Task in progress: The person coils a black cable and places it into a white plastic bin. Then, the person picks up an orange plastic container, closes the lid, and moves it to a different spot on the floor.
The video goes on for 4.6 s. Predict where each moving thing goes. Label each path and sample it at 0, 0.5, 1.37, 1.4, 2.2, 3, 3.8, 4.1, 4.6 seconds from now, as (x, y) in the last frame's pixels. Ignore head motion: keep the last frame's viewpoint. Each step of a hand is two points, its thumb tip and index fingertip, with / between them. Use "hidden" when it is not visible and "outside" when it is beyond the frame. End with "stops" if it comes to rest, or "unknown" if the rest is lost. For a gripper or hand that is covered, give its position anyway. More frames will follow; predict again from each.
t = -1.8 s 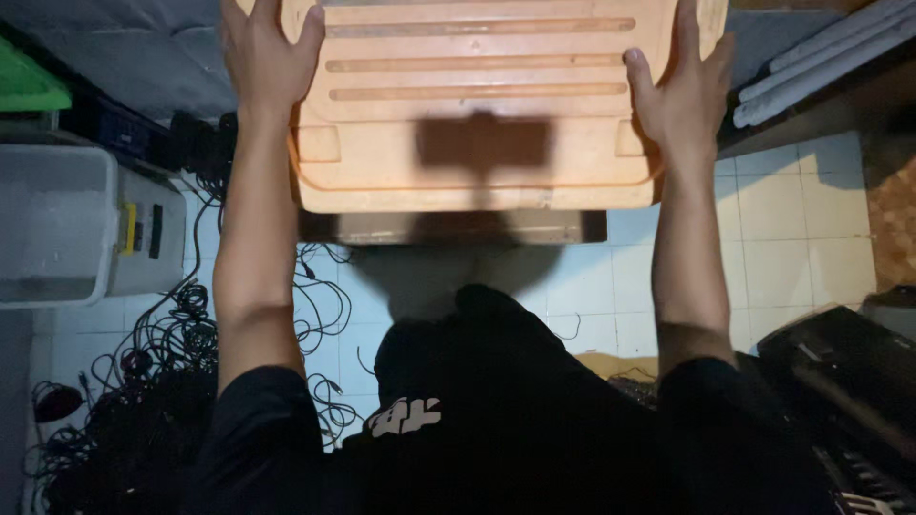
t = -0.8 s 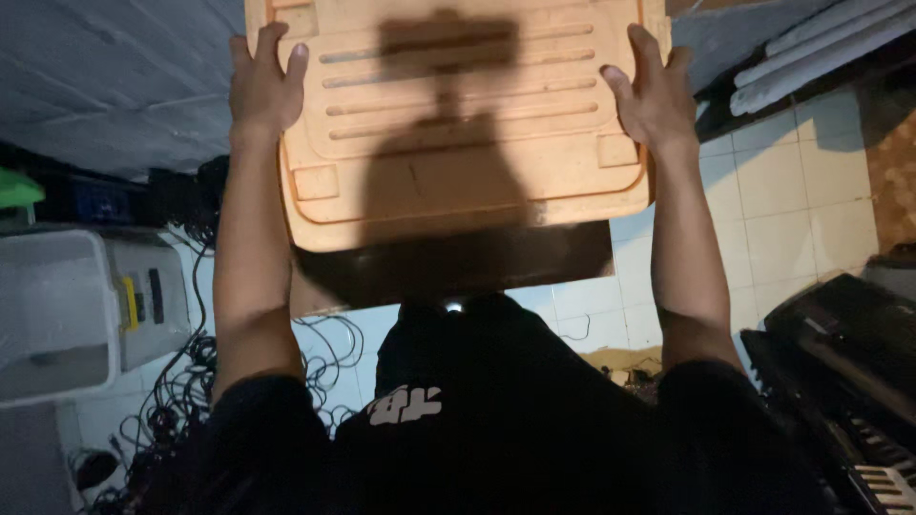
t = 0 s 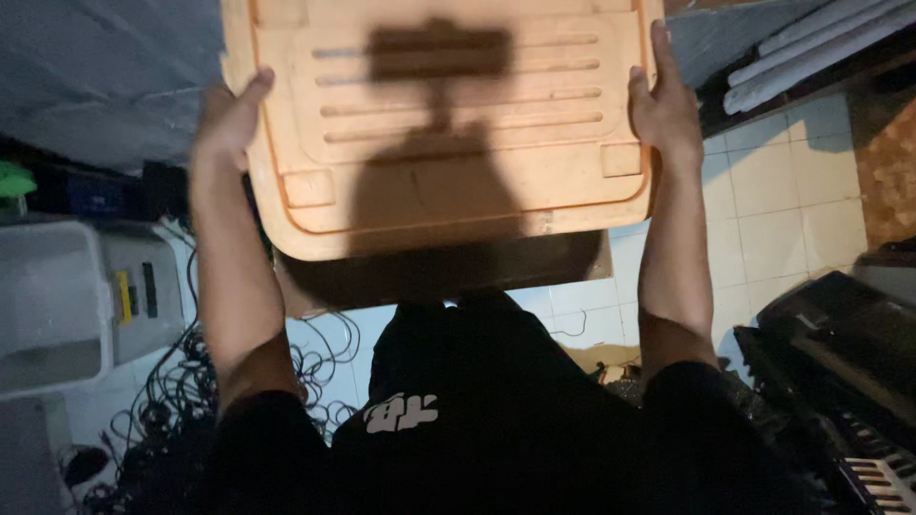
left hand: (268, 70)/(257, 77) (276, 55)/(242, 43) (278, 52)/(242, 55) (278, 52)/(244, 54) (278, 107)/(278, 95) (296, 176)/(299, 173) (433, 165)/(408, 124) (463, 46)/outside (508, 10)/outside

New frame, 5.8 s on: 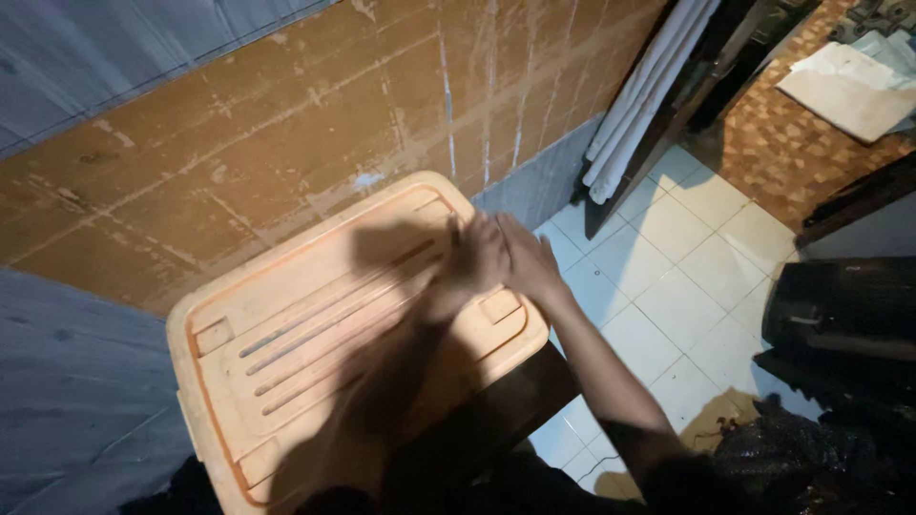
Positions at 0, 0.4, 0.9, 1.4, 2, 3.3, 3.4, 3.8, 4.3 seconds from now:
left hand: (506, 250)/(500, 230) (502, 307)/(494, 273) (312, 438)/(266, 424) (250, 455)/(202, 447) (230, 352)/(200, 329) (497, 329)/(493, 280) (503, 290)/(501, 252) (495, 245)/(486, 243) (496, 247)/(489, 241)
right hand: (498, 260)/(503, 216) (499, 310)/(493, 263) (344, 464)/(310, 434) (280, 485)/(240, 453) (227, 360)/(197, 338) (504, 324)/(499, 289) (515, 298)/(518, 264) (499, 276)/(506, 257) (505, 270)/(507, 249)

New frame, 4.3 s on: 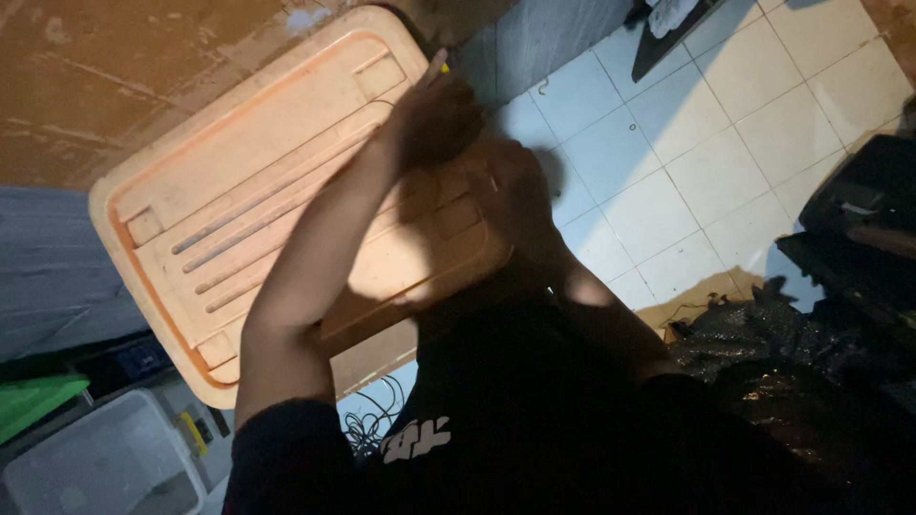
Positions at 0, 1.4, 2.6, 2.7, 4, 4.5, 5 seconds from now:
plastic container with orange lid: (301, 205) (301, 205) (301, 205) (301, 205) (301, 205) (282, 205) (270, 213)
left hand: (471, 136)/(465, 125) (443, 118)/(465, 87) (437, 109)/(447, 77) (437, 133)/(442, 92) (190, 332)/(169, 335) (181, 328)/(175, 302) (193, 316)/(142, 316)
right hand: (470, 179)/(476, 151) (458, 164)/(476, 120) (462, 163)/(475, 108) (462, 167)/(472, 115) (123, 311)/(121, 307) (186, 286)/(191, 260) (162, 303)/(146, 298)

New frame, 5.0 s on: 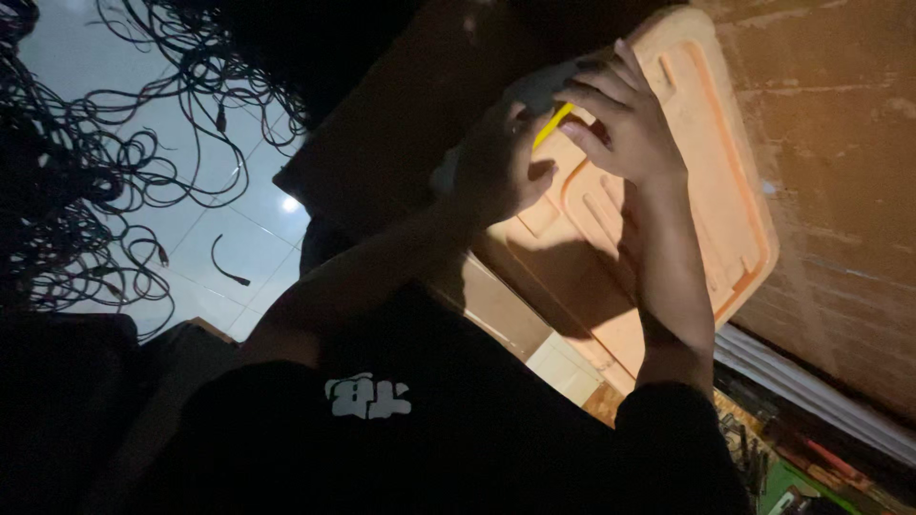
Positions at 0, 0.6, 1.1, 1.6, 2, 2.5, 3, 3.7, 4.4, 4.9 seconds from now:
plastic container with orange lid: (630, 200) (640, 220) (640, 220) (640, 220) (620, 206) (634, 223) (634, 218) (624, 212) (619, 214) (603, 207)
left hand: (553, 168)/(549, 101) (558, 158)/(557, 96) (585, 124)/(602, 56) (680, 252)/(722, 230) (692, 328)/(699, 325) (705, 322)/(700, 316) (715, 329)/(722, 318) (588, 104)/(602, 35) (592, 114)/(605, 35) (570, 105)/(586, 28)
right hand: (565, 124)/(566, 100) (619, 105)/(617, 91) (685, 315)/(688, 308) (682, 364)/(700, 365) (679, 348)/(664, 325) (688, 353)/(701, 349) (693, 342)/(700, 347) (708, 309)/(729, 316) (720, 304)/(748, 307) (709, 308)/(739, 302)

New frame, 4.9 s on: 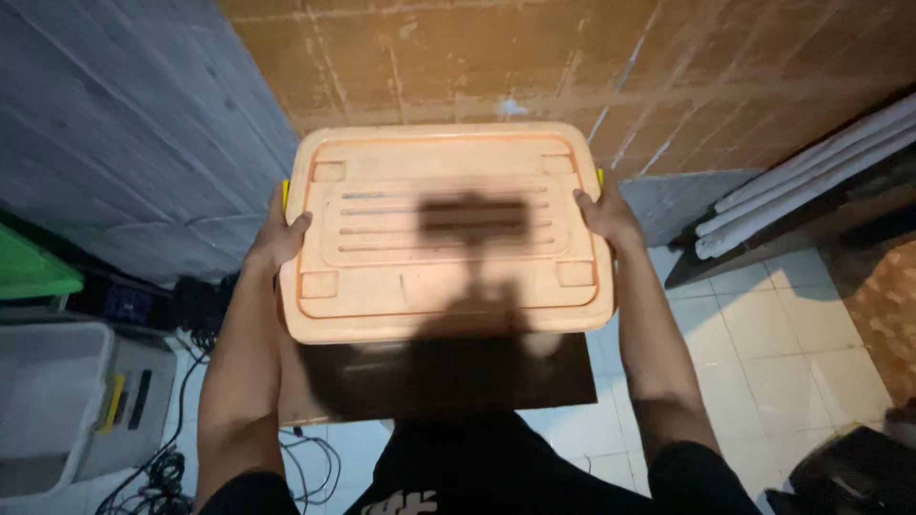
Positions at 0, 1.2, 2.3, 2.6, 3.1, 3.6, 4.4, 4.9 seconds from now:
plastic container with orange lid: (447, 229) (480, 374) outside hidden outside outside (262, 439) (311, 315)
left hand: (308, 215)/(278, 186) (318, 345)/(295, 300) outside outside outside (169, 489)/(190, 383) (79, 416)/(91, 366) (218, 407)/(241, 405)
right hand: (577, 193)/(603, 163) (634, 331)/(663, 302) outside outside outside outside (607, 290)/(590, 288) (483, 195)/(506, 216)

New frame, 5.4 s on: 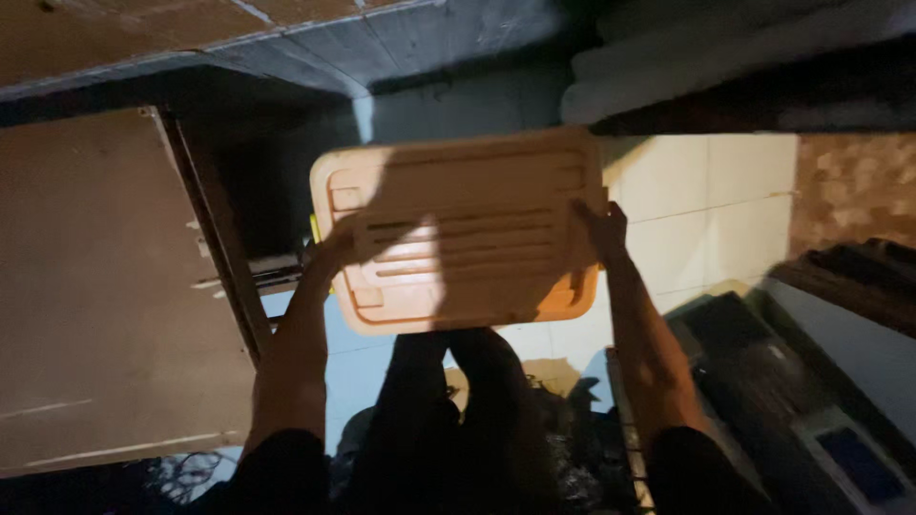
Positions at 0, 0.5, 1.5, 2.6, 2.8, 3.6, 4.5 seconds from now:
plastic container with orange lid: (458, 233) (437, 175) (431, 157) stops
left hand: (350, 221)/(334, 221) (337, 176)/(323, 177) (477, 264)/(463, 234) (455, 309)/(422, 239) (441, 276)/(402, 197) (394, 367)/(318, 334) outside
right hand: (575, 203)/(588, 205) (550, 146)/(568, 139) (485, 270)/(488, 235) (473, 276)/(461, 226) (460, 243)/(442, 190) (389, 332)/(340, 310) outside

